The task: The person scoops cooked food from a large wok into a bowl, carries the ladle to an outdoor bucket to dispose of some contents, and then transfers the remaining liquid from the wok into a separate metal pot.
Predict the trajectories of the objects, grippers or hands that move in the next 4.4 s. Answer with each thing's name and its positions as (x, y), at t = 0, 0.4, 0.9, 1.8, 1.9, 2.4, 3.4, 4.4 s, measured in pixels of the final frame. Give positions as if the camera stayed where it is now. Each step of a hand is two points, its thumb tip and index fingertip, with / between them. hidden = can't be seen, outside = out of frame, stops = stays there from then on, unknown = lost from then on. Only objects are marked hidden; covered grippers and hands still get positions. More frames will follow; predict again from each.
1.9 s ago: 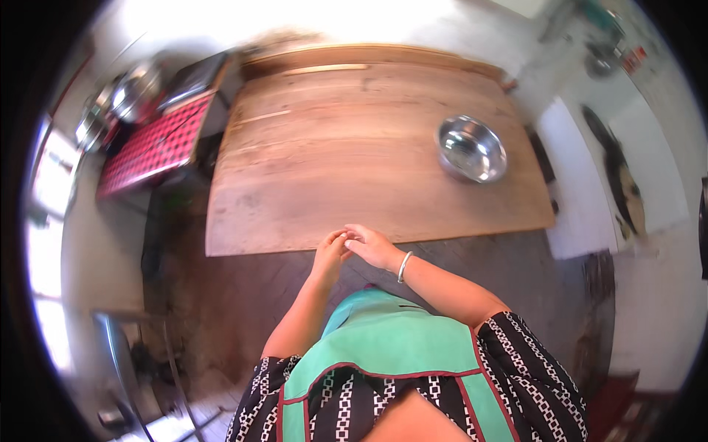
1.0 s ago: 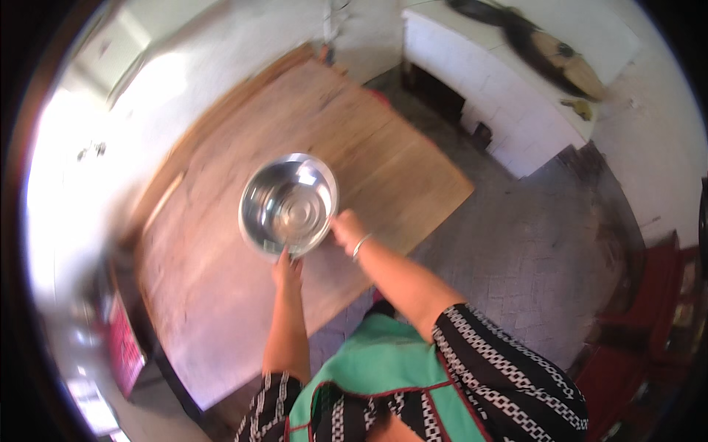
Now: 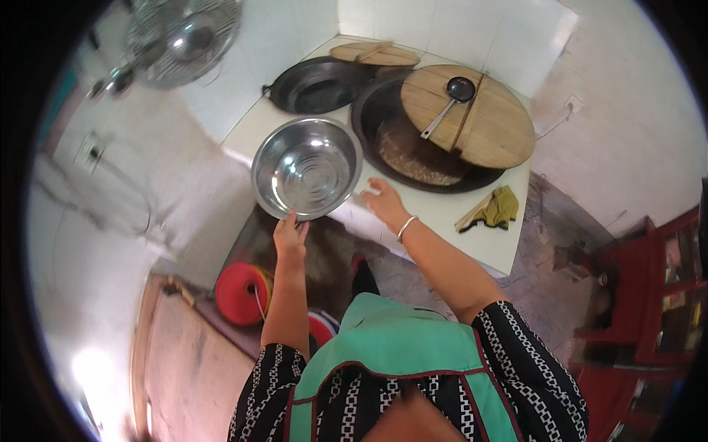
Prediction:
stainless steel bowl: (306, 169) (331, 29) (312, 118) stops
large round wooden wok lid: (468, 115) (431, 45) (465, 42) (506, 21) (511, 19) (514, 32) (466, 44) (466, 44)
metal ladle: (452, 102) (452, 102) (456, 22) outside (460, 1) (461, 21) (422, 91) (406, 65)
left hand: (291, 211)/(294, 209) (312, 66)/(315, 71) (453, 31)/(450, 29) (464, 5)/(462, 5) (462, 8)/(461, 8) (463, 28)/(461, 28) (390, 77)/(393, 78) (382, 82)/(384, 84)
right hand: (364, 193)/(370, 182) (417, 50)/(421, 51) (470, 38)/(474, 39) (517, 16)/(521, 19) (517, 13)/(520, 16) (512, 27)/(512, 27) (422, 104)/(422, 106) (410, 81)/(410, 76)

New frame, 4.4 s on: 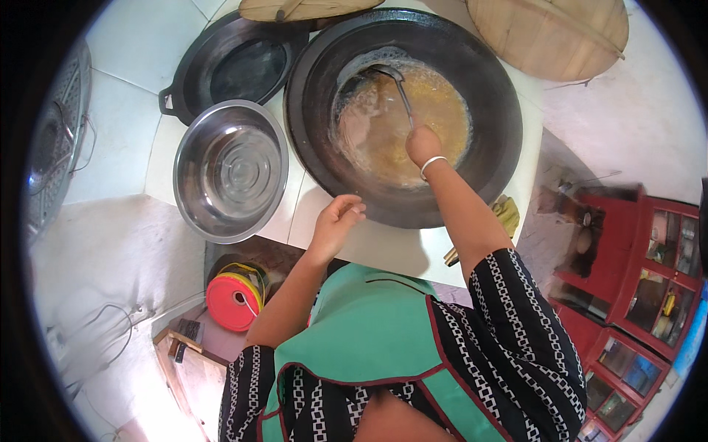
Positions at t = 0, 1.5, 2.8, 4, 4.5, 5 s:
metal ladle: (398, 82) (327, 157) (385, 179) (396, 185) (220, 164) hidden
left hand: (356, 209)/(360, 200) (314, 251)/(320, 244) (327, 228)/(333, 223) (323, 211)/(330, 207) (189, 267)/(199, 257) outside/(568, 439)
right hand: (414, 134)/(412, 115) (355, 202)/(350, 185) (408, 231)/(405, 210) (411, 228)/(412, 214) (251, 223)/(247, 212) unknown

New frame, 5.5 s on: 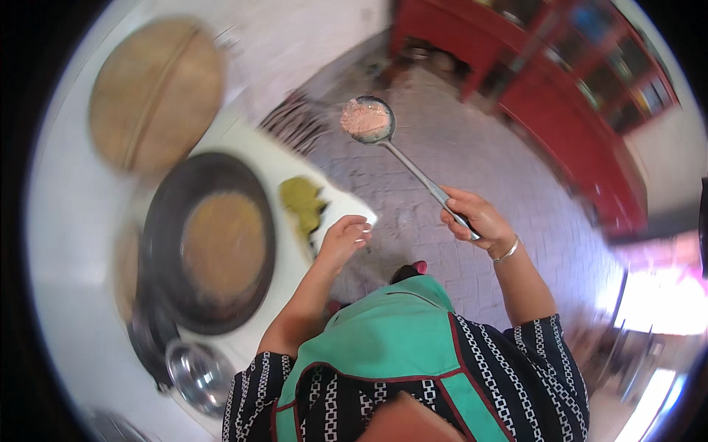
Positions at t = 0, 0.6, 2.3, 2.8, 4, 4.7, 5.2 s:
metal ladle: (388, 145) (399, 151) (520, 139) (547, 153) (590, 142) (586, 122) (574, 82)
left hand: (361, 226)/(366, 220) (338, 195)/(344, 189) (436, 119)/(442, 120) (449, 104)/(455, 105) (502, 75)/(505, 78) (490, 72)/(494, 73) (483, 63)/(484, 63)
right hand: (453, 200)/(434, 192) (430, 202)/(415, 190) (519, 178)/(515, 171) (544, 190)/(542, 180) (597, 174)/(593, 166) (597, 146)/(594, 142) (593, 106)/(587, 102)

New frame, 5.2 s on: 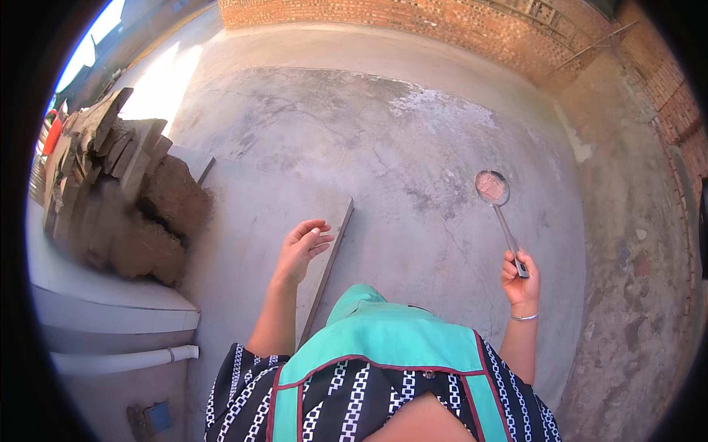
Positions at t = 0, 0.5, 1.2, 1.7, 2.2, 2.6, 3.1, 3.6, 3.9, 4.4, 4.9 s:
metal ladle: (497, 208) (452, 153) (364, 120) (315, 118) (286, 113) (274, 117) (254, 103) (239, 99) (235, 87) (221, 95) (213, 82)
left hand: (315, 230)/(322, 223) (302, 203)/(306, 195) (237, 257)/(236, 250) (227, 231)/(226, 225) (194, 249)/(192, 244) (190, 208)/(190, 203) (163, 219)/(163, 215) (156, 192)/(156, 189) (148, 207)/(148, 206) (137, 167)/(138, 165) (129, 178)/(129, 177)
right hand: (522, 256)/(515, 242) (489, 185)/(478, 178) (405, 133)/(394, 133) (350, 119)/(343, 121) (318, 112)/(314, 114) (303, 114)/(298, 117) (280, 101)/(276, 103) (260, 98)/(255, 102) (258, 84)/(253, 89) (235, 95)/(232, 99) (228, 81)/(225, 85)

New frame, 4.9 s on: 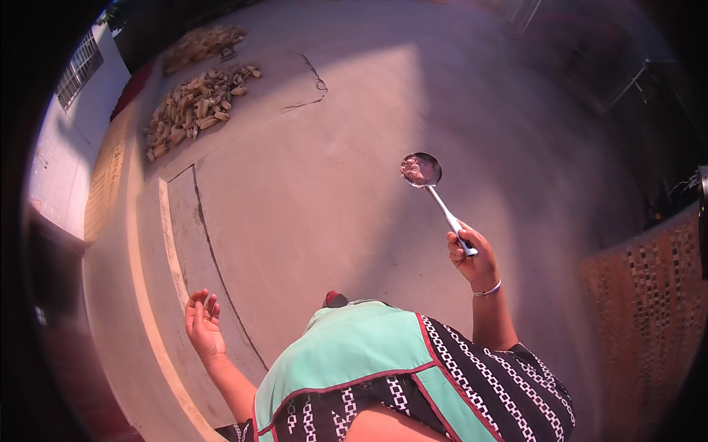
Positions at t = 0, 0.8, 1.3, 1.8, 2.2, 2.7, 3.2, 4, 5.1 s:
metal ladle: (429, 188) (395, 143) (390, 132) (386, 101) (371, 96) (370, 75) (359, 66) (338, 50) (297, 40)
left hand: (196, 303)/(196, 292) (200, 245)/(201, 237) (215, 168)/(218, 162) (198, 181)/(199, 176) (222, 114)/(224, 111) (203, 139)/(204, 137) (221, 84)/(223, 82) (227, 80)/(228, 77) (224, 76)/(224, 77)
right hand: (463, 231)/(449, 220) (429, 173)/(418, 167) (418, 158)/(409, 154) (409, 121)/(402, 118) (393, 112)/(387, 111) (393, 87)/(386, 87) (381, 75)/(374, 76) (361, 53)/(356, 54) (320, 37)/(316, 40)

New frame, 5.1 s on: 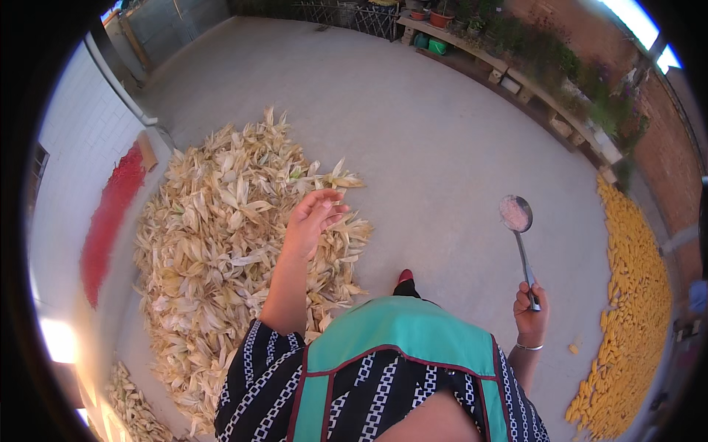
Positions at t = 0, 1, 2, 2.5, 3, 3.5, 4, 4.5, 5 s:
metal ladle: (518, 234) (445, 150) (406, 92) (409, 93) (415, 98) (386, 109) (387, 124) (376, 112) (384, 118)
stained white bucket lid: hidden (355, 8) (355, 8) (355, 8) (355, 8) (355, 8) (365, 6) (365, 25) (369, 4)
left hand: (326, 206)/(332, 198) (282, 166)/(285, 159) (263, 116)/(267, 116) (286, 85)/(290, 86) (333, 101)/(335, 104) (346, 133)/(345, 140) (346, 134)/(342, 139) (342, 71)/(341, 76) (341, 99)/(341, 105)
right hand: (534, 288)/(528, 277) (472, 179)/(463, 173) (431, 113)/(422, 111) (432, 118)/(424, 114) (419, 124)/(420, 129) (373, 135)/(380, 138) (362, 147)/(374, 152) (338, 134)/(358, 134) (344, 134)/(359, 140)

